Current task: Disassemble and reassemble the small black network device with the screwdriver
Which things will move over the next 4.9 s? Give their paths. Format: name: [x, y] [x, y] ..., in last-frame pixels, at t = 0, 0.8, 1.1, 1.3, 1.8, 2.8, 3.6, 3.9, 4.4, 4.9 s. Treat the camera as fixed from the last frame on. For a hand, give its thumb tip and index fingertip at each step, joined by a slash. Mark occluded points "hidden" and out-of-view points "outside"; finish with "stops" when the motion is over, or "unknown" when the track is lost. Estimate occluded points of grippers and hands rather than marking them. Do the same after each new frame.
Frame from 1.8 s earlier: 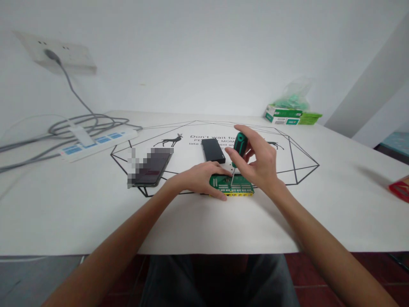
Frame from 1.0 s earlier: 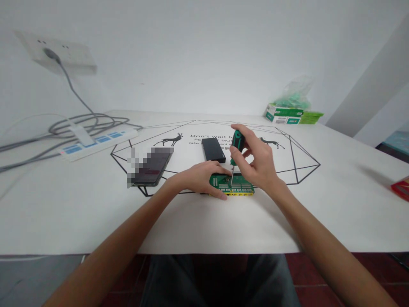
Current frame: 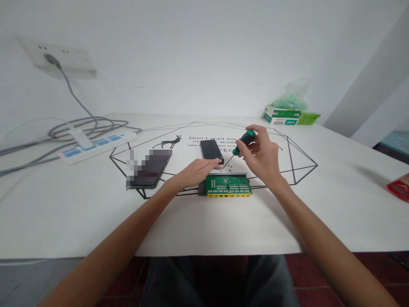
green and black screwdriver: [241, 147] [238, 147] [238, 148] [238, 148] [264, 139] [253, 145] [251, 146] stops
left hand: [217, 161]/[222, 169] [215, 169]/[222, 167] [215, 171]/[222, 166] [215, 170]/[221, 166] [230, 177]/[228, 169] [233, 202]/[236, 180] stops
right hand: [238, 142]/[244, 131] [235, 147]/[240, 135] [235, 147]/[240, 135] [235, 146]/[240, 135] [262, 130]/[271, 116] [249, 140]/[251, 127] [253, 139]/[249, 124] [250, 141]/[247, 123] stops

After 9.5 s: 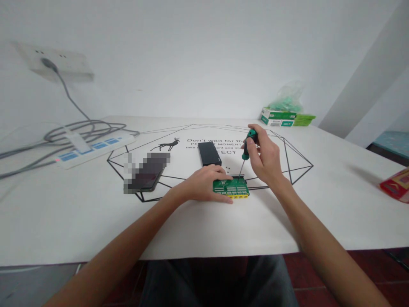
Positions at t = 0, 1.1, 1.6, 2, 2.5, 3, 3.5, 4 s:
right hand: [248, 141]/[245, 128] [245, 141]/[246, 128] [248, 141]/[246, 128] [247, 142]/[246, 127] [245, 142]/[247, 127] [242, 143]/[246, 128] [241, 145]/[242, 126] [240, 146]/[242, 128]

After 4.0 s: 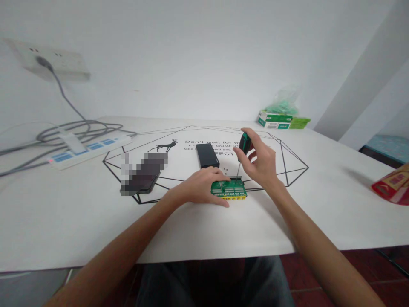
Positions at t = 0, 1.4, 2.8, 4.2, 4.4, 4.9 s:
green and black screwdriver: [243, 150] [234, 154] [239, 151] [246, 147] [234, 148] [220, 151]
right hand: [238, 149]/[240, 131] [230, 155]/[238, 147] [240, 145]/[252, 140] [244, 140]/[256, 132] [230, 141]/[239, 130] [215, 144]/[221, 130]

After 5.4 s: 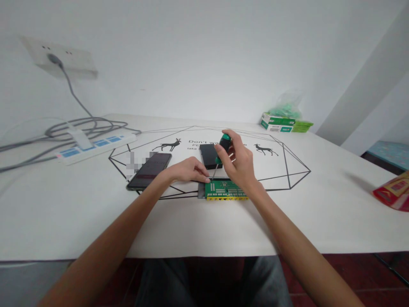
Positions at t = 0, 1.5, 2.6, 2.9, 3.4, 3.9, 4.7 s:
green and black screwdriver: [222, 151] [216, 150] [217, 149] [216, 150] [219, 150] [218, 150] [213, 149]
left hand: [210, 183]/[209, 180] [219, 174]/[216, 174] [215, 174]/[217, 176] [217, 175]/[217, 174] [215, 175]/[217, 178] [216, 174]/[216, 175] [215, 174]/[214, 176]
right hand: [219, 148]/[221, 134] [214, 148]/[211, 128] stops

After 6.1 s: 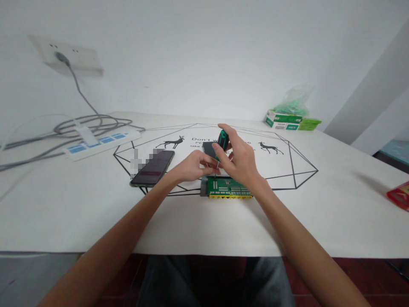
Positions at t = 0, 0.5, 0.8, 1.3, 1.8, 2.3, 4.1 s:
green and black screwdriver: [221, 148] [220, 147] [221, 148] [220, 149] [269, 135] [259, 169] hidden
network device body with green circuit board and yellow ports: [231, 188] [231, 188] [231, 188] [231, 188] [231, 188] [234, 178] [240, 153]
black metal device cover: [204, 188] [204, 188] [204, 188] [204, 188] [204, 188] hidden [220, 156]
left hand: [218, 173]/[220, 176] [218, 171]/[218, 174] [216, 172]/[221, 174] [217, 172]/[220, 176] [226, 184]/[229, 167] [234, 188]/[234, 171] [221, 136]/[231, 144]
right hand: [217, 146]/[217, 127] [214, 148]/[216, 127] [217, 147]/[217, 126] [214, 146]/[217, 132] [266, 125]/[271, 119] [253, 159]/[258, 154] [246, 148]/[251, 163]

